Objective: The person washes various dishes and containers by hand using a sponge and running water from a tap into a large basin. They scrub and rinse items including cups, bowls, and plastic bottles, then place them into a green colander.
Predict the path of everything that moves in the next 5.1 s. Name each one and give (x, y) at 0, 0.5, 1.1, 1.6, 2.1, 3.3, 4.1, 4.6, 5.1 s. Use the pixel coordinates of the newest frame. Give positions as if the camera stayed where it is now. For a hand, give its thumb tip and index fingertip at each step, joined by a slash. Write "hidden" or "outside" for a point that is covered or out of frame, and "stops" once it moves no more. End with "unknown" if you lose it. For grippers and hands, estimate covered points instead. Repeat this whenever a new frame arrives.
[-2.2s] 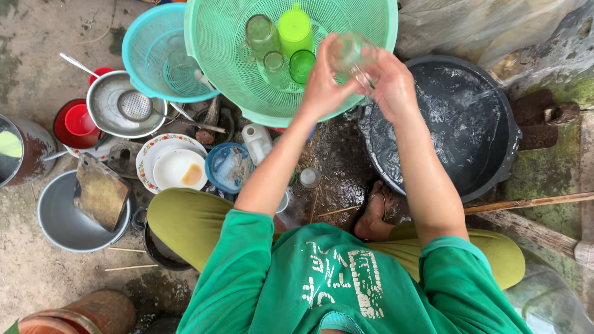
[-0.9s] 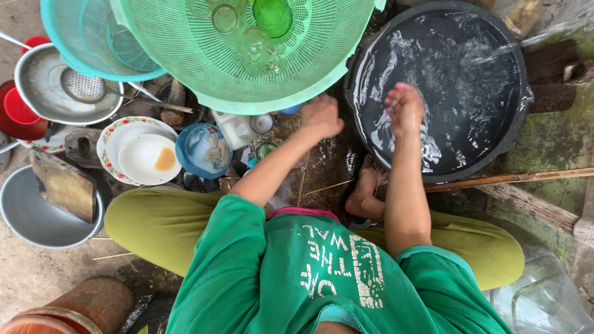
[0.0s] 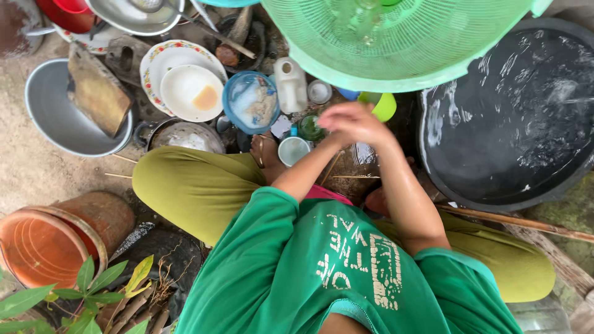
lime green plastic mug: (379, 104) (249, 125) (246, 104) (234, 101) (237, 97) (381, 127) (370, 140) (389, 126) (390, 132)
whitish soapy scrubbing sponge: (257, 100) (256, 96) hidden hidden (265, 86) (376, 137) (292, 104) (273, 88) (273, 88)
left hand: (373, 123)/(377, 115) (252, 128)/(253, 125) (232, 100)/(234, 103) (244, 110)/(240, 104) (234, 100)/(230, 95) (390, 102)/(384, 106) (351, 117)/(362, 120) (383, 122)/(374, 123) (397, 120)/(392, 121)
right hand: (328, 123)/(323, 123) (260, 103)/(253, 98) (272, 102)/(268, 86) (254, 113)/(253, 94) (267, 97)/(261, 87) (356, 147)/(369, 119) (283, 125)/(290, 92) (443, 112)/(436, 114) (442, 119)/(429, 119)

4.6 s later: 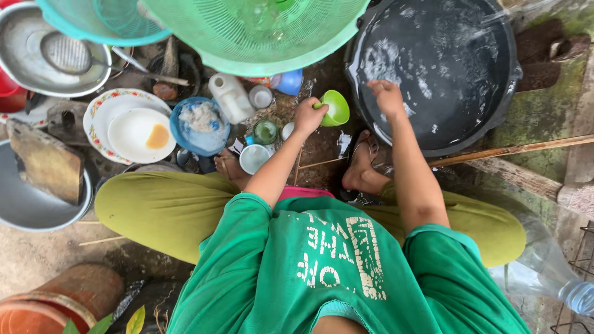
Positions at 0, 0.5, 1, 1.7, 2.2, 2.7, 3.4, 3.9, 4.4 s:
lime green plastic mug: (333, 108) (339, 113) (333, 89) (331, 105) (369, 81) (376, 99) (375, 103) (388, 99) (376, 100)
left hand: (327, 106)/(319, 109) (340, 100)/(336, 102) (336, 107)/(336, 104) (329, 86)/(326, 97) (350, 69)/(352, 71) (376, 79)/(378, 89) (373, 73)/(376, 83) (388, 74)/(392, 75) (375, 79)/(376, 85)
right hand: (373, 79)/(370, 82) (376, 85)/(366, 89) (383, 83)/(372, 87) (394, 89)/(387, 89) (380, 75)/(372, 72) (378, 93)/(365, 91) (397, 96)/(386, 93) (401, 93)/(389, 83) (361, 103)/(362, 102)

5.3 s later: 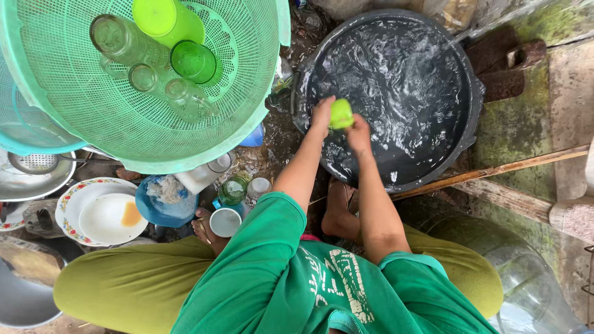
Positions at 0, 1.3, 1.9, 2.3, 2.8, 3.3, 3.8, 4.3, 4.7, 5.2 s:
lime green plastic mug: (341, 114) (350, 122) (349, 121) (356, 116) (343, 114) (353, 108) (360, 117) (354, 113) (354, 122) (351, 111)
left hand: (335, 93)/(339, 97) (354, 94)/(355, 95) (349, 97)/(349, 99) (343, 98)/(334, 94) (329, 93)/(336, 95) (342, 87)/(348, 84) (349, 111)/(343, 109) (357, 88)/(362, 89) (349, 113)/(346, 113) (340, 85)/(341, 86)
right hand: (341, 119)/(340, 115) (359, 112)/(353, 107) (367, 110)/(350, 106) (349, 114)/(356, 105) (327, 126)/(330, 121) (356, 114)/(349, 100) (346, 120)/(349, 115) (380, 108)/(359, 99) (335, 125)/(341, 120) (370, 100)/(358, 96)

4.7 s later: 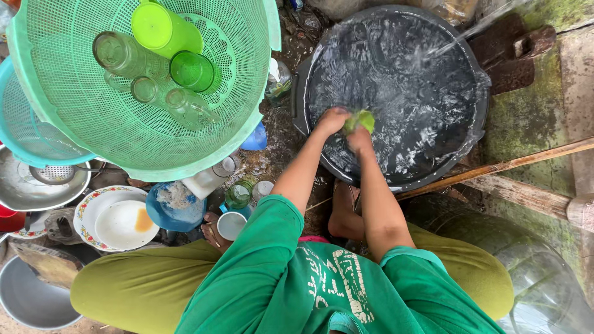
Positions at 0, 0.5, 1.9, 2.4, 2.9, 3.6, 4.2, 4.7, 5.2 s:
lime green plastic mug: (360, 122) (355, 111) (242, 56) (232, 74) (211, 85) stops
blue plastic cup: (254, 138) (254, 138) (254, 138) (254, 138) (254, 138) (284, 133) (290, 142) (158, 217) (143, 226)
whitish soapy scrubbing sponge: (175, 197) (175, 197) (175, 197) (175, 197) (175, 197) (175, 197) (175, 197) (183, 189) (190, 181)
left hand: (354, 113)/(351, 113) (343, 85)/(345, 86) (264, 64)/(208, 15) (245, 73)/(209, 39) (318, 151)/(316, 150) (289, 138)/(291, 131) (285, 129)/(288, 128) (190, 201)/(188, 200) (184, 224)/(181, 220)
right hand: (340, 126)/(346, 120) (373, 100)/(361, 96) (274, 67)/(300, 6) (298, 85)/(297, 71) (366, 104)/(362, 103) (356, 111)/(352, 110) (314, 117)/(309, 117) (214, 168)/(211, 169) (223, 189)/(218, 178)

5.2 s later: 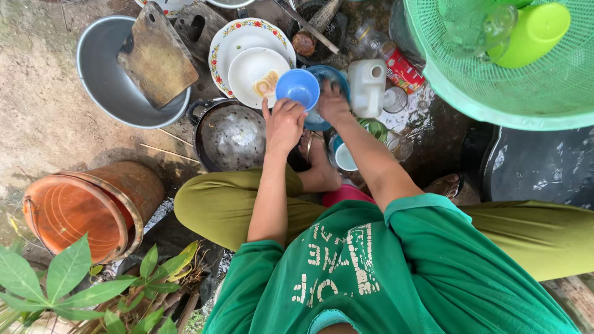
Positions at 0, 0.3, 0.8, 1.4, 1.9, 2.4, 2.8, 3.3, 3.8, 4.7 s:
blue plastic cup: (298, 90) (293, 84) (331, 116) (379, 115) (422, 141) (437, 149) (434, 150) (405, 160) (428, 141) (448, 128)
whitish soapy scrubbing sponge: (331, 81) (333, 79) (364, 89) (385, 130) (448, 149) (467, 130) (464, 130) (396, 101) (320, 92) (320, 92)
left hand: (304, 115)/(303, 109) (306, 98)/(302, 94) (303, 91)/(309, 101) (367, 100)/(375, 99) (414, 110)/(428, 117) (436, 115)/(426, 128) (439, 124)/(428, 132) (413, 124)/(411, 132) (437, 151)/(431, 142) (429, 142)/(428, 144)
right hand: (319, 105)/(321, 92) (333, 93)/(338, 77) (353, 85)/(351, 85) (365, 145)/(382, 119) (427, 143)/(430, 126) (457, 126)/(453, 128) (455, 127)/(452, 127) (394, 106)/(399, 88) (531, 139)/(526, 135) (502, 160)/(489, 156)

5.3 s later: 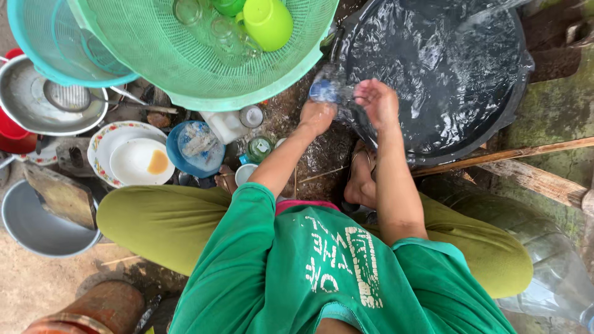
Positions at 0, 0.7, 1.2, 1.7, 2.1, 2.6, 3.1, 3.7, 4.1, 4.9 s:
blue plastic cup: (325, 90) (326, 107) (388, 93) (364, 98) (374, 94) (404, 76) (383, 101) (394, 76) (377, 88) (394, 69)
left hand: (326, 113)/(327, 115) (315, 88)/(318, 94) (386, 73)/(380, 78) (372, 71)/(365, 79) (377, 75)/(375, 75) (410, 66)/(409, 56) (365, 109)/(366, 94) (393, 79)/(390, 62) (365, 103)/(362, 86) (388, 82)/(393, 54)
right hand: (377, 84)/(368, 85) (344, 88)/(341, 85) (372, 88)/(370, 85) (380, 88)/(371, 84) (352, 106)/(359, 101) (426, 81)/(402, 64) (366, 106)/(374, 104) (410, 74)/(391, 70) (360, 104)/(367, 94) (404, 75)/(393, 68)

